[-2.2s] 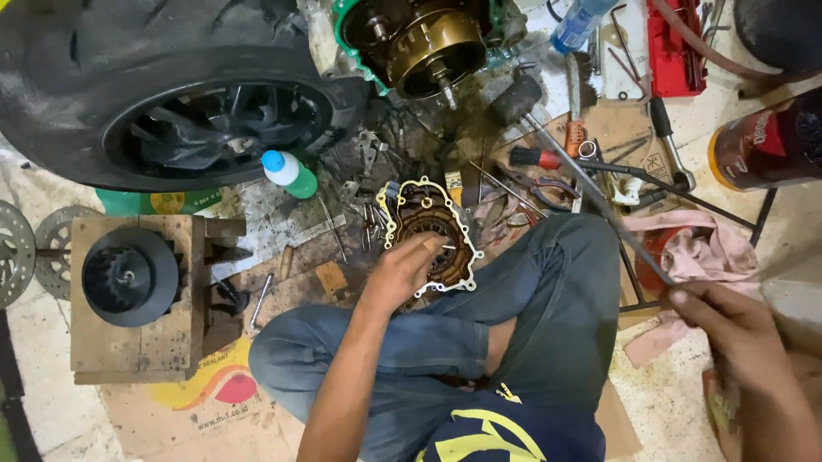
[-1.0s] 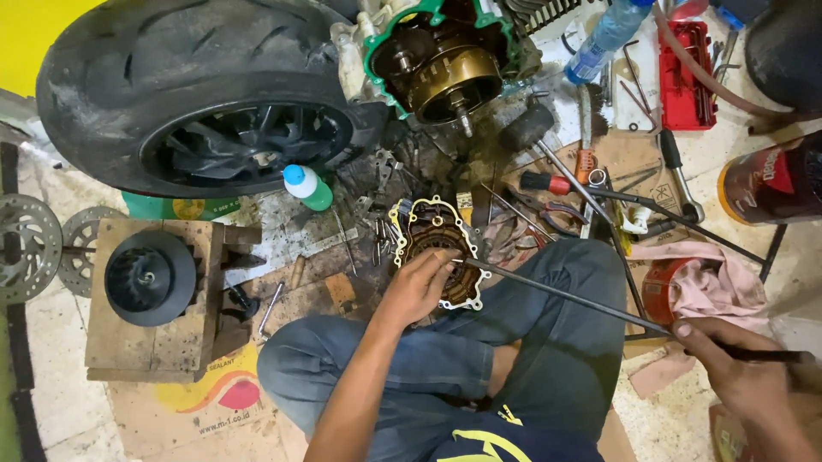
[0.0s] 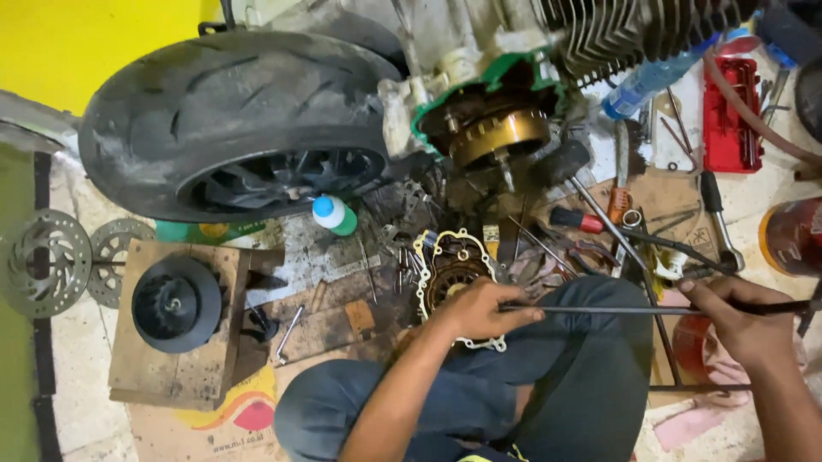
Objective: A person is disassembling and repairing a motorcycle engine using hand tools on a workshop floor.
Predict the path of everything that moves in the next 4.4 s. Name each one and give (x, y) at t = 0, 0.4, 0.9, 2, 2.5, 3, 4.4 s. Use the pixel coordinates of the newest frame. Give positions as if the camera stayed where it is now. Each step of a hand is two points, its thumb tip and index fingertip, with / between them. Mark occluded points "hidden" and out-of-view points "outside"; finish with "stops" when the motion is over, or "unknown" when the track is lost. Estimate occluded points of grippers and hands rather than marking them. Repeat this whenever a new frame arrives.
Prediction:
long black T-handle wrench: (629, 311) (623, 288) (597, 231) (606, 258) (580, 380) (564, 387) (575, 372)
left hand: (532, 319)/(526, 314) (528, 309)/(528, 307) (519, 288)/(521, 283) (478, 272)/(469, 294) (473, 288)/(454, 314) (470, 291)/(452, 316) (502, 338)/(474, 333)
right hand: (691, 286)/(700, 312) (696, 260)/(706, 284) (646, 183)/(659, 199) (669, 234)/(675, 228) (628, 427)/(632, 402) (613, 439)/(618, 416) (654, 410)/(651, 406)

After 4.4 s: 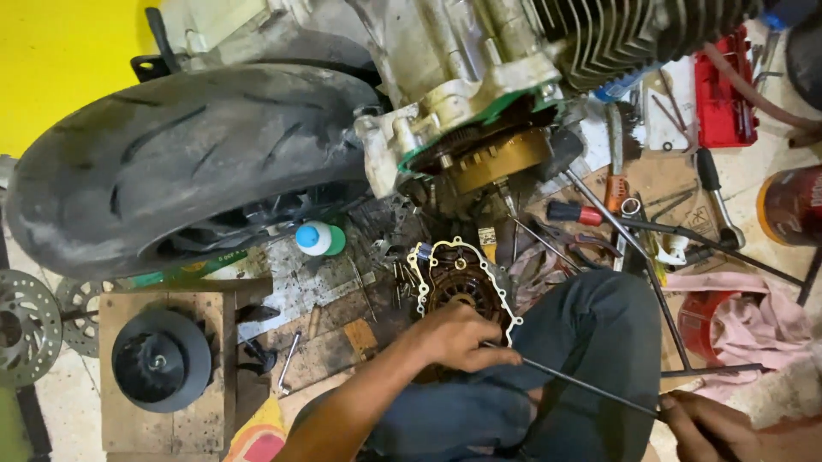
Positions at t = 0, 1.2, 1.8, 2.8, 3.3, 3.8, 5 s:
long black T-handle wrench: (591, 388) (571, 266) (586, 262) (661, 321) (673, 339) stops
small metal hex key: hidden hidden hidden hidden (458, 326) (444, 319) (435, 311)
left hand: (513, 363)/(482, 355) (491, 313)/(480, 316) (456, 316)/(454, 296) (446, 312)/(451, 309) (450, 332)/(450, 305) (436, 336)/(431, 298) (436, 314)/(434, 319)
right hand: (671, 412)/(667, 406) (630, 191)/(634, 226) (740, 174)/(721, 209) (677, 355)/(695, 349) (482, 340)/(463, 324) (456, 309)/(433, 311) (422, 309)/(444, 325)

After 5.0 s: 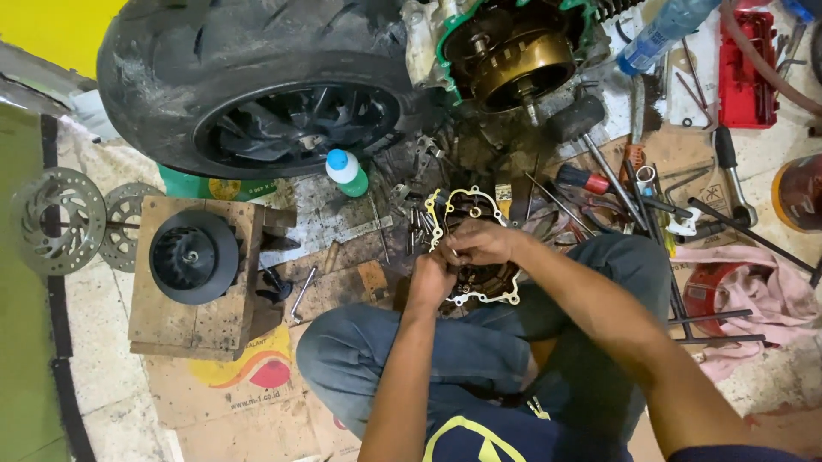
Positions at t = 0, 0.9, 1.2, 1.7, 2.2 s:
left hand: (451, 261)/(449, 266) (453, 255)/(453, 256) (451, 256)/(451, 260) (448, 257)/(449, 267) (468, 259)/(475, 250)
right hand: (442, 240)/(461, 259) (448, 257)/(456, 244) (449, 260)/(454, 251) (441, 248)/(435, 246) (437, 254)/(458, 269)

